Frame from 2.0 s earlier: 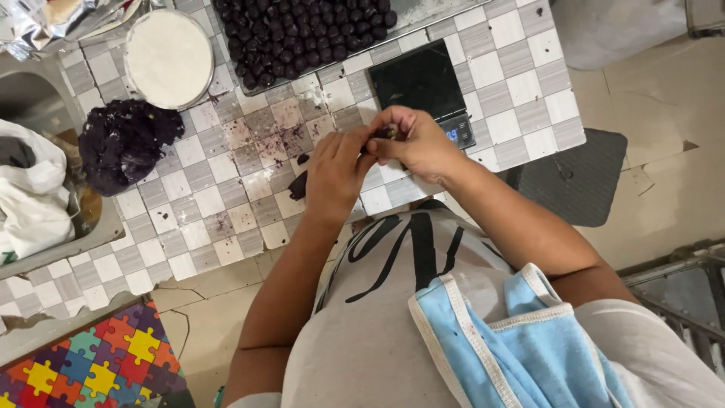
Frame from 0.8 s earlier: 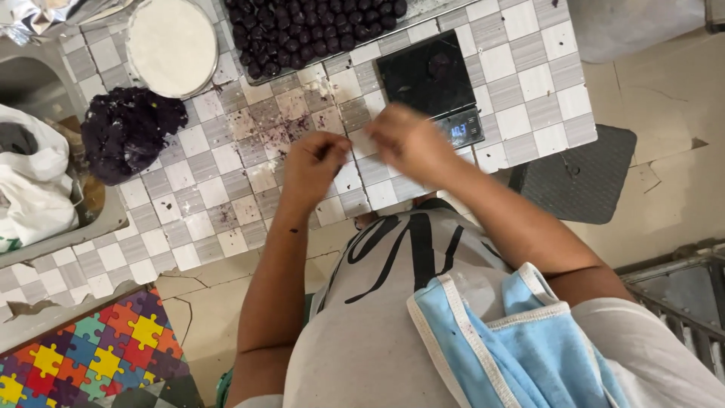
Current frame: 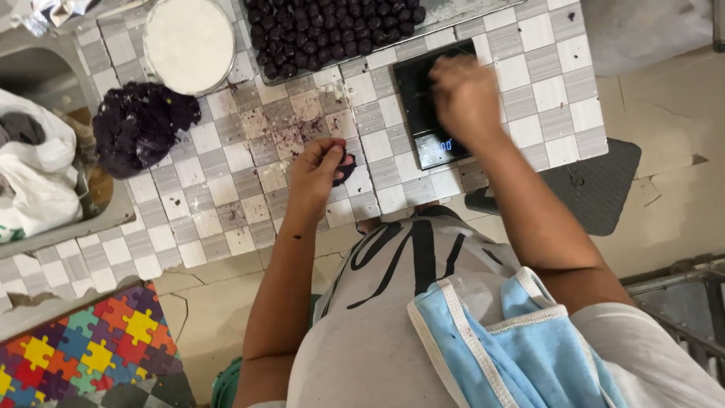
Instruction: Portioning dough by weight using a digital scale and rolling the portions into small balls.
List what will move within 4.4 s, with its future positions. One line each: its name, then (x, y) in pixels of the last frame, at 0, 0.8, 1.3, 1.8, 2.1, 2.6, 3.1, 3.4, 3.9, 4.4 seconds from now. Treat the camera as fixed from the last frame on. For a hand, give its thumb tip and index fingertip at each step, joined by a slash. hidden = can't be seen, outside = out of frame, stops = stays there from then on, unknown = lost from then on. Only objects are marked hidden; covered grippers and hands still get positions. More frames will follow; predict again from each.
small strip of purple dough: (344, 168) (318, 174) (348, 167) (329, 174) (315, 178) (351, 169) (341, 162) (336, 166) stops
purple dough portion: (473, 81) (473, 81) (473, 81) (422, 119) (401, 135) (411, 146) hidden hidden hidden hidden
purple dough portion: hidden hidden (519, 64) (476, 73) (453, 78) (453, 78) (456, 76) (457, 75) hidden hidden
left hand: (342, 147)/(347, 142) (394, 151)/(390, 153) (348, 152)/(354, 142) (359, 157)/(362, 152) (387, 148)/(386, 148) (350, 145)/(351, 141) (366, 180)/(358, 148) (354, 145)/(335, 113) (409, 110)/(440, 69) (393, 87)/(459, 42)
right hand: (450, 85)/(435, 67) (385, 161)/(382, 144) (551, 21)/(510, 50) (430, 117)/(434, 85) (387, 150)/(392, 140) (401, 142)/(397, 135) (444, 90)/(431, 57) (471, 80)/(452, 68) (381, 233)/(399, 156) (403, 203)/(408, 105)

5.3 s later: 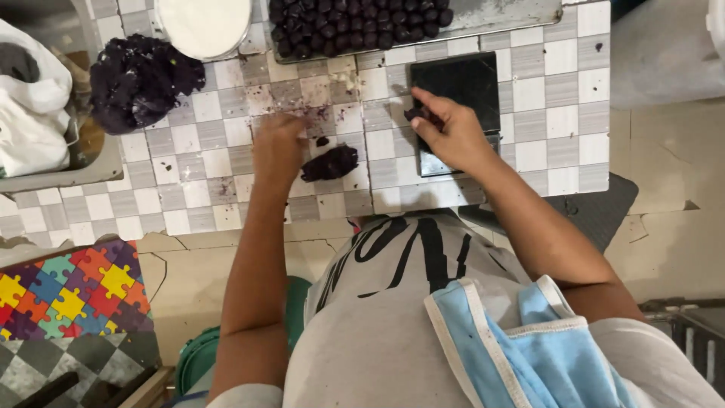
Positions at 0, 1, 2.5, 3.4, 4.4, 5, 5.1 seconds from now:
small strip of purple dough: (330, 164) (348, 157) (362, 160) (350, 165) (345, 163) (320, 173) (320, 173)
purple dough portion: (415, 113) hidden (441, 88) hidden hidden hidden hidden
left hand: (314, 144)/(316, 124) (351, 171)/(339, 148) (383, 152)/(371, 126) (351, 157)/(347, 143) (342, 144)/(340, 139) (414, 153)/(399, 121) (425, 145)/(405, 116)
right hand: (411, 123)/(406, 97) (417, 129)/(407, 103) (448, 127)/(454, 105) (432, 110)/(430, 79) (448, 112)/(440, 96) (462, 90)/(424, 95) (443, 110)/(426, 101)

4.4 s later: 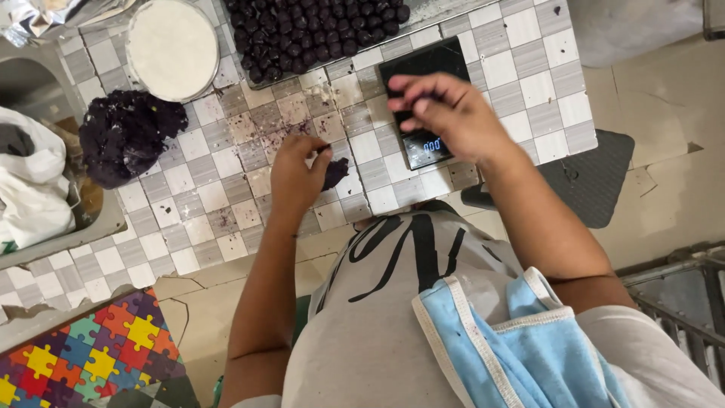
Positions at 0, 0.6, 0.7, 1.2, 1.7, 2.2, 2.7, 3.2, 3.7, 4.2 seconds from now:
small strip of purple dough: (333, 173) (309, 187) (309, 187) (309, 187) (337, 175) (305, 190) (305, 190) (305, 190) (305, 190) (331, 176)
purple dough portion: hidden (395, 111) (394, 112) (426, 104) (425, 94) stops
left hand: (328, 157)/(325, 152) (394, 150)/(374, 123) (403, 141)/(380, 117) (384, 131)/(378, 128) (335, 176)/(324, 144) (307, 112)/(375, 74) (343, 126)/(376, 79) (366, 131)/(358, 110) (389, 135)/(384, 136) (337, 187)/(321, 161)
right hand: (420, 105)/(409, 91) (428, 81)/(393, 94) (414, 104)/(396, 99) (408, 96)/(426, 70) (431, 118)/(432, 99) (339, 244)/(325, 204) (440, 94)/(411, 57) (424, 99)/(408, 53) (385, 142)/(386, 131) (375, 169)/(368, 137)

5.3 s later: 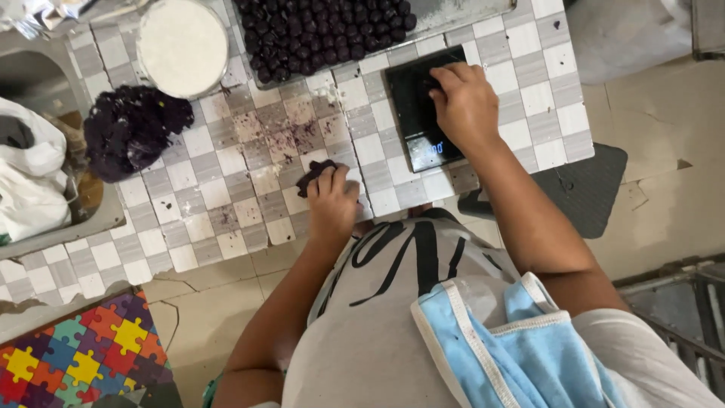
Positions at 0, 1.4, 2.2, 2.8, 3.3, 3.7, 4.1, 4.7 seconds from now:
small strip of purple dough: (315, 177) (336, 172) stops
purple dough portion: (434, 84) hidden (450, 85) (437, 103) (427, 118) (419, 129) outside hidden
purple dough portion: hidden hidden (378, 137) (426, 77) stops
left hand: (353, 202)/(352, 191) (337, 174)/(329, 169) (364, 163)/(347, 150) (327, 144)/(328, 123) (379, 189)/(357, 92) (400, 80)/(392, 57) (398, 124)/(392, 101) (369, 156)/(364, 123)
right hand: (434, 100)/(435, 75) (380, 133)/(377, 126) (379, 130)/(370, 113) (419, 128)/(404, 112) (404, 176)/(439, 97) (483, 67)/(415, 65) (418, 76)/(413, 33) (425, 90)/(407, 72)

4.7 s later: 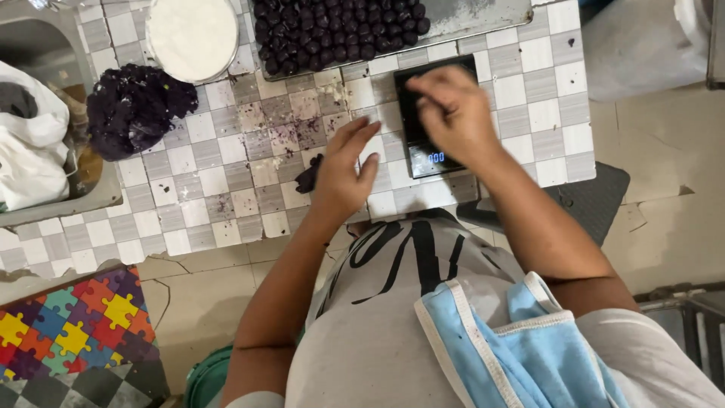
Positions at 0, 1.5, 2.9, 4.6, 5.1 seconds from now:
purple dough portion: (435, 86) (435, 86) (406, 92) hidden (396, 161)
purple dough portion: hidden hidden (463, 87) (413, 119) hidden
left hand: (371, 159)/(368, 126) (318, 175)/(317, 172) (403, 101)/(396, 82) (280, 142)/(299, 87) (326, 118)/(360, 98)
right hand: (432, 99)/(416, 79) (455, 107)/(445, 89) (534, 101)/(539, 75) (461, 62)/(441, 49) (368, 179)/(356, 157)

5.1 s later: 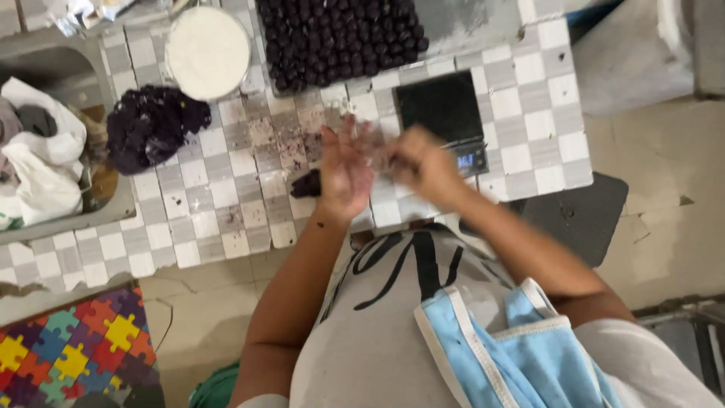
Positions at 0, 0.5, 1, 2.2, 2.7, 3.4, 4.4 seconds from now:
small strip of purple dough: (306, 185) (306, 185) (306, 185) (306, 185) (317, 190) (323, 181) (334, 178)
left hand: (332, 129)/(363, 111) (348, 110)/(414, 77) (365, 142)/(353, 104) (324, 187)/(288, 158) (332, 187)/(302, 159) (329, 187)/(316, 176) (336, 183)/(327, 174)
right hand: (372, 185)/(360, 164) (369, 205)/(400, 129) (454, 110)/(410, 115) unknown

